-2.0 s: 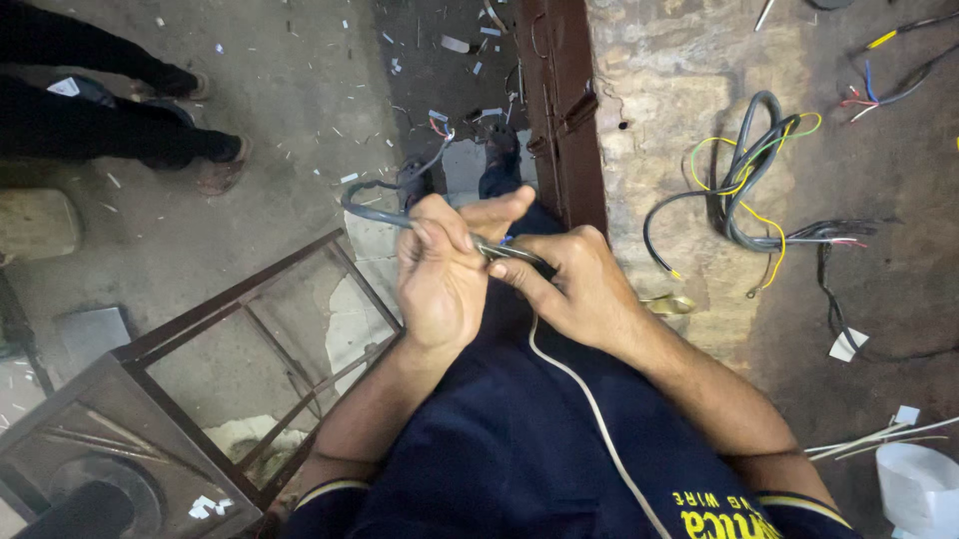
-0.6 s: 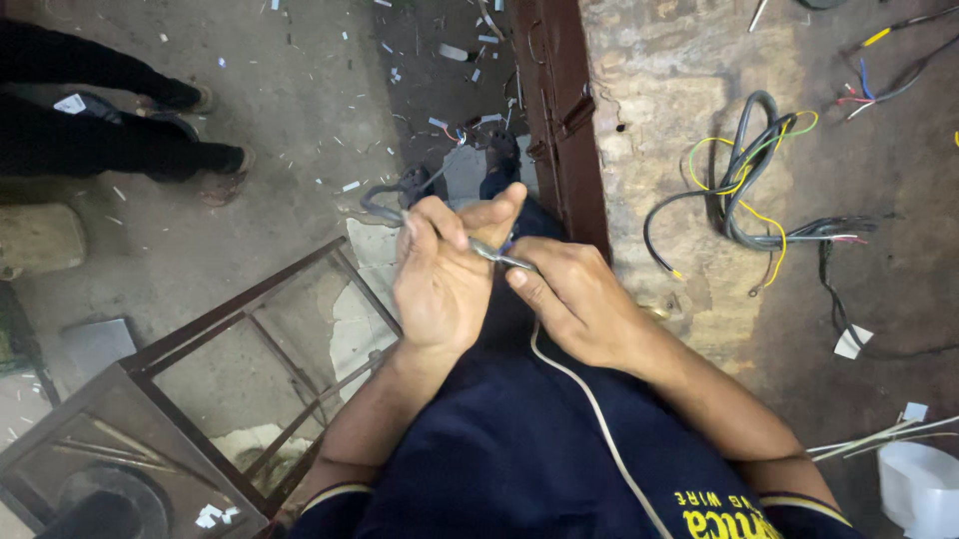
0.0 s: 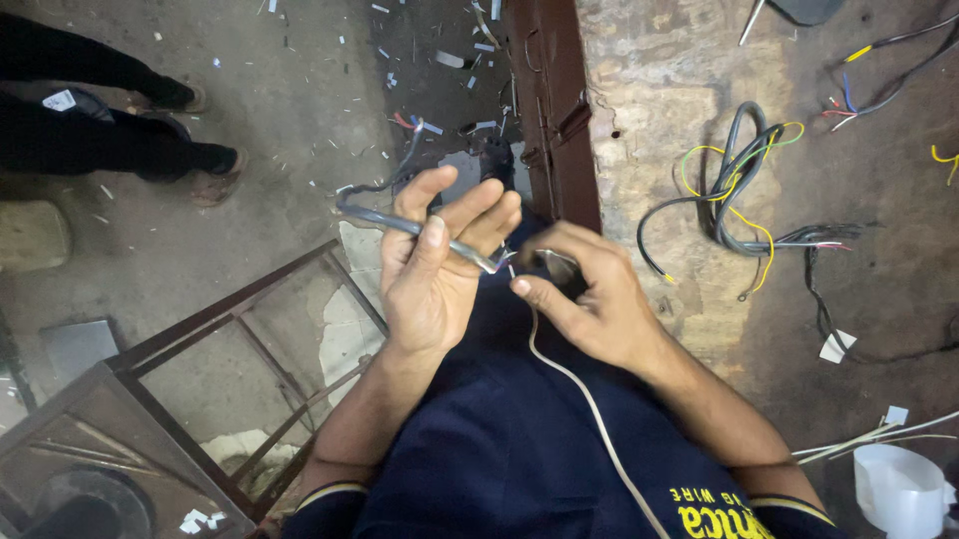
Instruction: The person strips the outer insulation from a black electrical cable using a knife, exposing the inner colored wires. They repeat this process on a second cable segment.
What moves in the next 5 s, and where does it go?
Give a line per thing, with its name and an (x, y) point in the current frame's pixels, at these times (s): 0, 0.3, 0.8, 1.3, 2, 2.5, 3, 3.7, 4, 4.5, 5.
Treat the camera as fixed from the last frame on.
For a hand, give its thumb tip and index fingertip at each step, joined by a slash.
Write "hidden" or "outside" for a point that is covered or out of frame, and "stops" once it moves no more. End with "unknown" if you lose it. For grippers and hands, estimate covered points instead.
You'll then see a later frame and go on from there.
dark grey multicore cable: (357, 211) (363, 212) (398, 223) (362, 218) (255, 231) (283, 262) (286, 265) (301, 269) (298, 250) (295, 234) (304, 280)
brass-handled scissors: (554, 265) (556, 283) (559, 301) (652, 245) (538, 308) (534, 305) (527, 304) (486, 301) (504, 299) (535, 304) (523, 292)
left hand: (434, 220)/(448, 170) (431, 221)/(413, 146) (371, 217)/(428, 184) (363, 214)/(405, 200) (302, 247)/(371, 237) (337, 272)/(398, 253) (346, 268)/(399, 257) (370, 270)/(417, 257) (363, 254)/(419, 249) (369, 245)/(408, 241) (393, 264)/(419, 257)
right hand: (520, 286)/(528, 273) (492, 297)/(498, 269) (504, 307)/(500, 294) (747, 153)/(657, 193) (515, 324)/(523, 339) (504, 318)/(526, 345) (494, 313)/(498, 325) (494, 310)/(506, 324) (492, 307)/(486, 302) (505, 322)/(532, 337) (502, 309)/(521, 343)

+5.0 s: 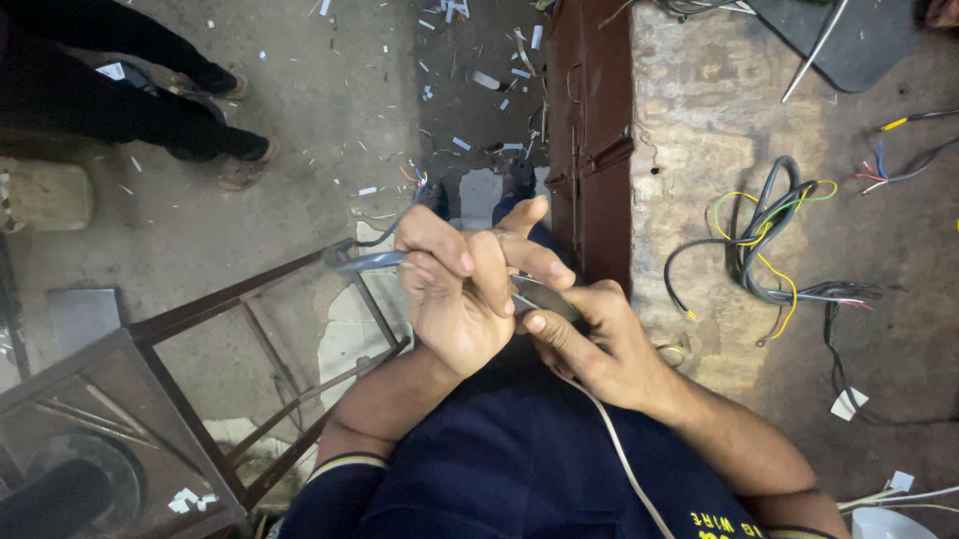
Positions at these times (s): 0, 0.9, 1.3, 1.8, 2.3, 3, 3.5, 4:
dark grey multicore cable: (351, 265) (358, 251) (366, 198) (372, 234) (384, 232) (365, 243) (386, 234) (388, 229)
brass-handled scissors: (551, 302) (533, 304) (551, 312) (547, 310) (538, 313) (531, 316) (627, 288) (588, 296)
left hand: (440, 259)/(462, 255) (400, 248)/(455, 250) (377, 204)/(451, 289) (422, 220)/(483, 300) (436, 220)/(485, 310) (430, 232)/(481, 320) (432, 196)/(469, 295) (452, 198)/(477, 283)
right hand: (530, 316)/(542, 352) (511, 305)/(517, 309) (522, 323)/(534, 338) (523, 326)/(541, 354) (523, 326)/(512, 306) (521, 327)/(511, 306) (547, 294)/(598, 278) (533, 316)/(541, 307)

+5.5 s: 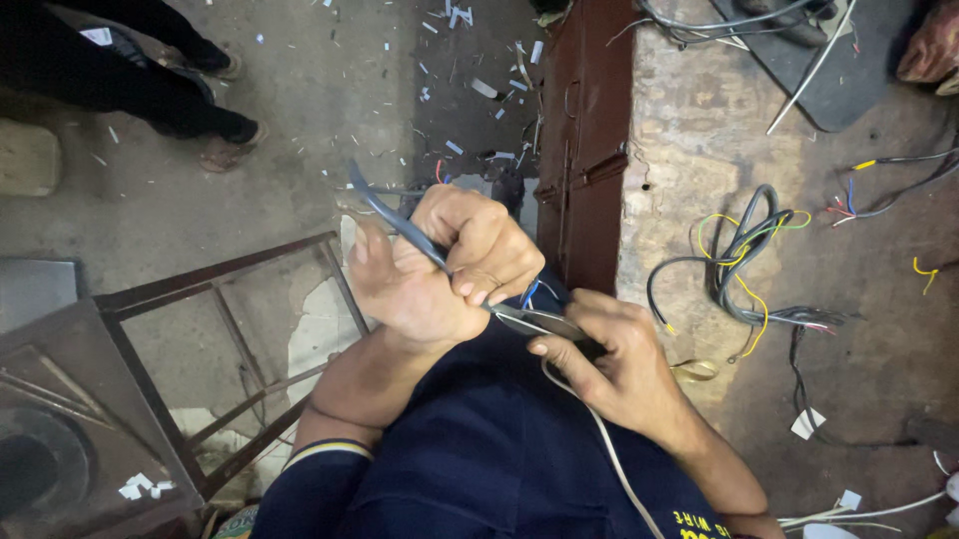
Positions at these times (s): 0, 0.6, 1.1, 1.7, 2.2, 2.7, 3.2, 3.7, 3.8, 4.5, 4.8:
dark grey multicore cable: (375, 202) (385, 178) (390, 192) (397, 196) (361, 200) (391, 197) (391, 201) (391, 202) (392, 199) (416, 205) (404, 205)
brass-handled scissors: (563, 328) (563, 329) (559, 324) (542, 328) (561, 329) (557, 327) (545, 331) (554, 326) (558, 327) (559, 325) (551, 328)
left hand: (335, 230)/(437, 273) (399, 212)/(459, 274) (419, 187)/(460, 274) (413, 185)/(455, 265) (403, 210)/(450, 292) (445, 205)/(470, 298) (458, 204)/(469, 290) (456, 195)/(464, 294) (459, 203)/(468, 294) (495, 206)/(500, 285) (478, 204)/(488, 287)
right hand: (535, 346)/(560, 344) (533, 345)/(561, 345) (533, 339)/(551, 341) (530, 330)/(538, 311) (537, 344)/(565, 351) (533, 343)/(550, 358) (532, 340)/(542, 325) (548, 337)/(557, 332) (546, 339)/(554, 334) (536, 334)/(541, 329) (537, 335)/(544, 314)

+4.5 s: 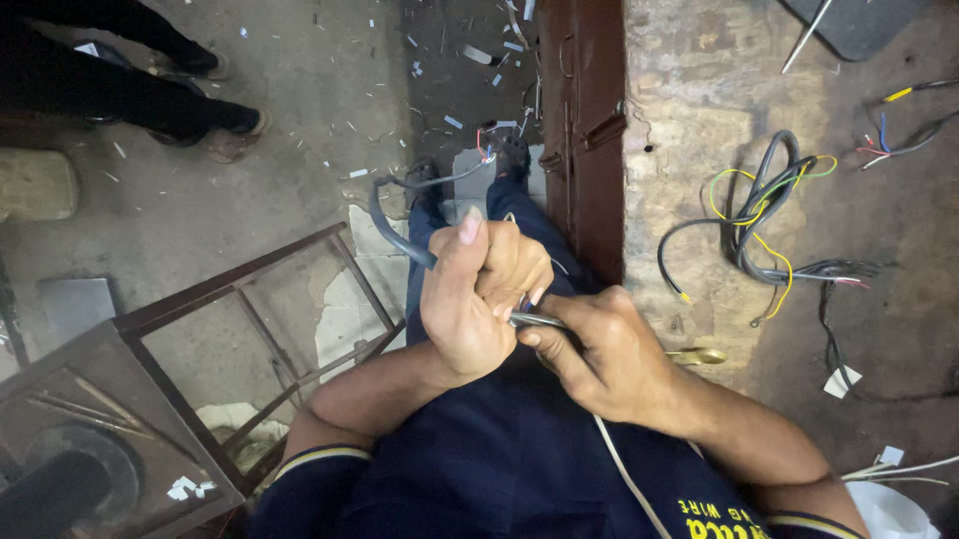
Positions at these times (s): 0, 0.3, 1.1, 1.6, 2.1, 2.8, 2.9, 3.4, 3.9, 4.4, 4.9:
dark grey multicore cable: (378, 217) (363, 220) (362, 218) (292, 205) (301, 221) (291, 255) (296, 259) (267, 253) (286, 243) (296, 260) (277, 239)
brass-handled scissors: (548, 322) (541, 325) (553, 325) (552, 334) (539, 343) (535, 337) (534, 336) (547, 348) (548, 346) (542, 346) (536, 346)
left hand: (460, 210)/(477, 291) (440, 211)/(462, 294) (317, 199)/(406, 245) (271, 305)/(392, 303) (308, 340)/(426, 308) (353, 300)/(425, 319) (337, 319)/(417, 320) (306, 349)/(408, 338) (379, 329)/(440, 344) (381, 322)/(441, 341) (358, 330)/(417, 338)
right hand: (523, 334)/(531, 327) (527, 334)/(534, 311) (504, 336)/(508, 320) (542, 348)/(536, 330) (527, 359)/(535, 350) (525, 343)/(537, 337) (523, 339)/(535, 335) (528, 363)/(534, 347) (527, 365)/(521, 350) (525, 354)/(528, 334) (526, 361)/(523, 347)

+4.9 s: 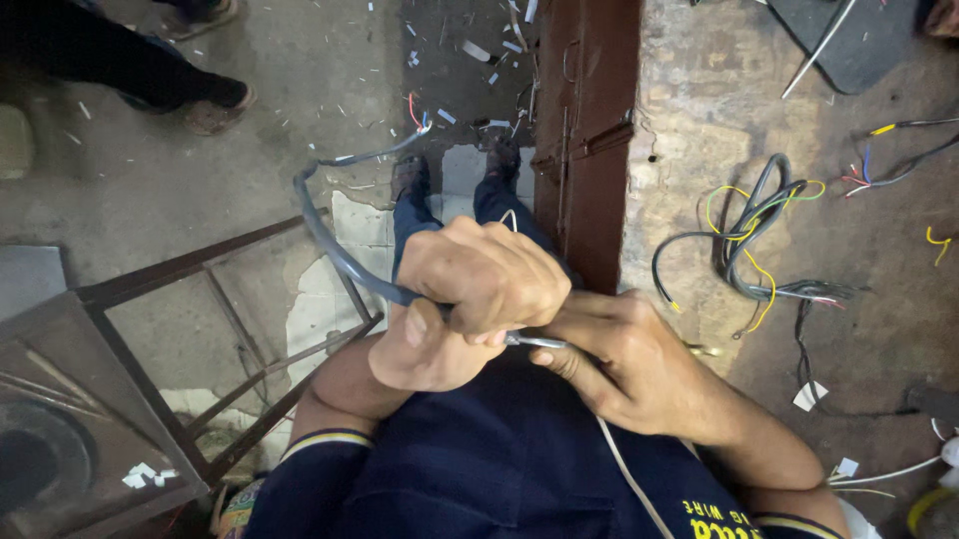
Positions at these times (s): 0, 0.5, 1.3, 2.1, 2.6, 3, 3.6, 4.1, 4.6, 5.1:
dark grey multicore cable: (310, 214) (324, 227) (316, 253) (342, 151) (313, 152) (342, 152) (334, 172) (317, 191) (325, 218) (342, 182)
brass-handled scissors: (548, 343) (562, 340) (552, 333) (705, 290) (598, 330) (578, 333) (575, 332) (573, 324) (560, 323) (579, 343)
left hand: (404, 320)/(442, 330) (463, 329)/(479, 339) (455, 312)/(474, 335) (262, 205)/(391, 256) (232, 256)/(399, 267) (319, 290)/(442, 292) (332, 313)/(451, 305) (399, 301)/(461, 316) (355, 290)/(449, 308) (365, 305)/(450, 344)
right hand: (539, 358)/(535, 343) (538, 358)/(541, 357) (535, 349)/(535, 329) (752, 254)/(678, 245) (577, 343)/(568, 336) (554, 345)/(555, 346) (549, 345)/(557, 347) (551, 340)/(553, 350) (541, 329)/(557, 339) (552, 361)/(557, 365)

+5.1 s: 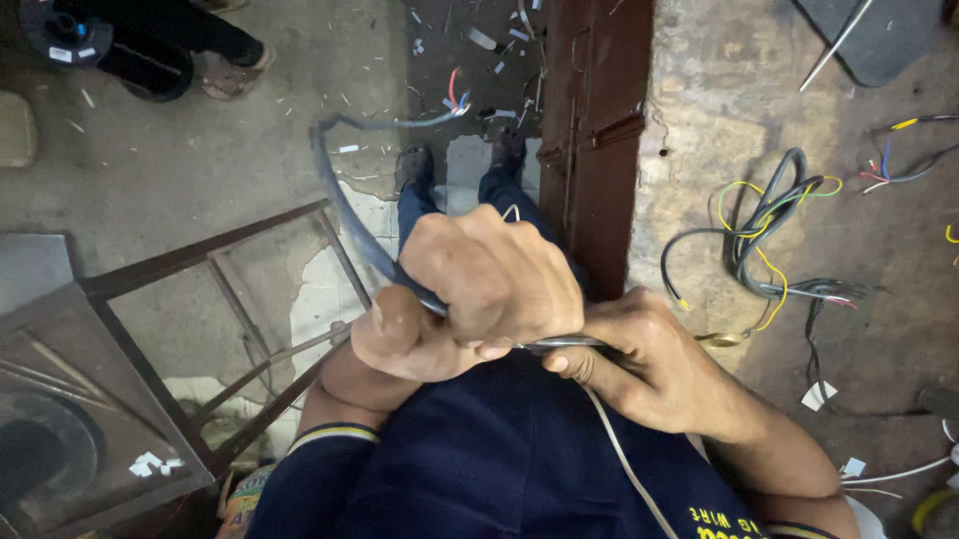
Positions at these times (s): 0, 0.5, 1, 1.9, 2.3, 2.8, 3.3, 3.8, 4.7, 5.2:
dark grey multicore cable: (327, 172) (327, 198) (310, 218) (323, 196) (322, 204) (327, 226) (336, 181) (342, 195) (346, 193) (325, 151)
brass-handled scissors: (578, 341) (582, 344) (560, 341) (596, 357) (579, 339) (554, 327) (581, 345) (578, 333) (566, 336) (595, 340)
left hand: (348, 306)/(444, 344) (389, 314)/(457, 338) (386, 315)/(451, 340) (391, 357)/(462, 361) (430, 329)/(468, 338) (435, 315)/(461, 319) (403, 325)/(445, 336) (471, 301)/(484, 331) (435, 293)/(456, 311) (212, 218)/(371, 266)
right hand: (550, 360)/(555, 364) (550, 362)/(554, 367) (539, 359)/(547, 351) (542, 369)/(551, 367) (537, 354)/(548, 354) (536, 341)/(542, 325) (541, 363)/(552, 359) (539, 348)/(544, 346) (529, 345)/(539, 323) (568, 357)/(553, 318)

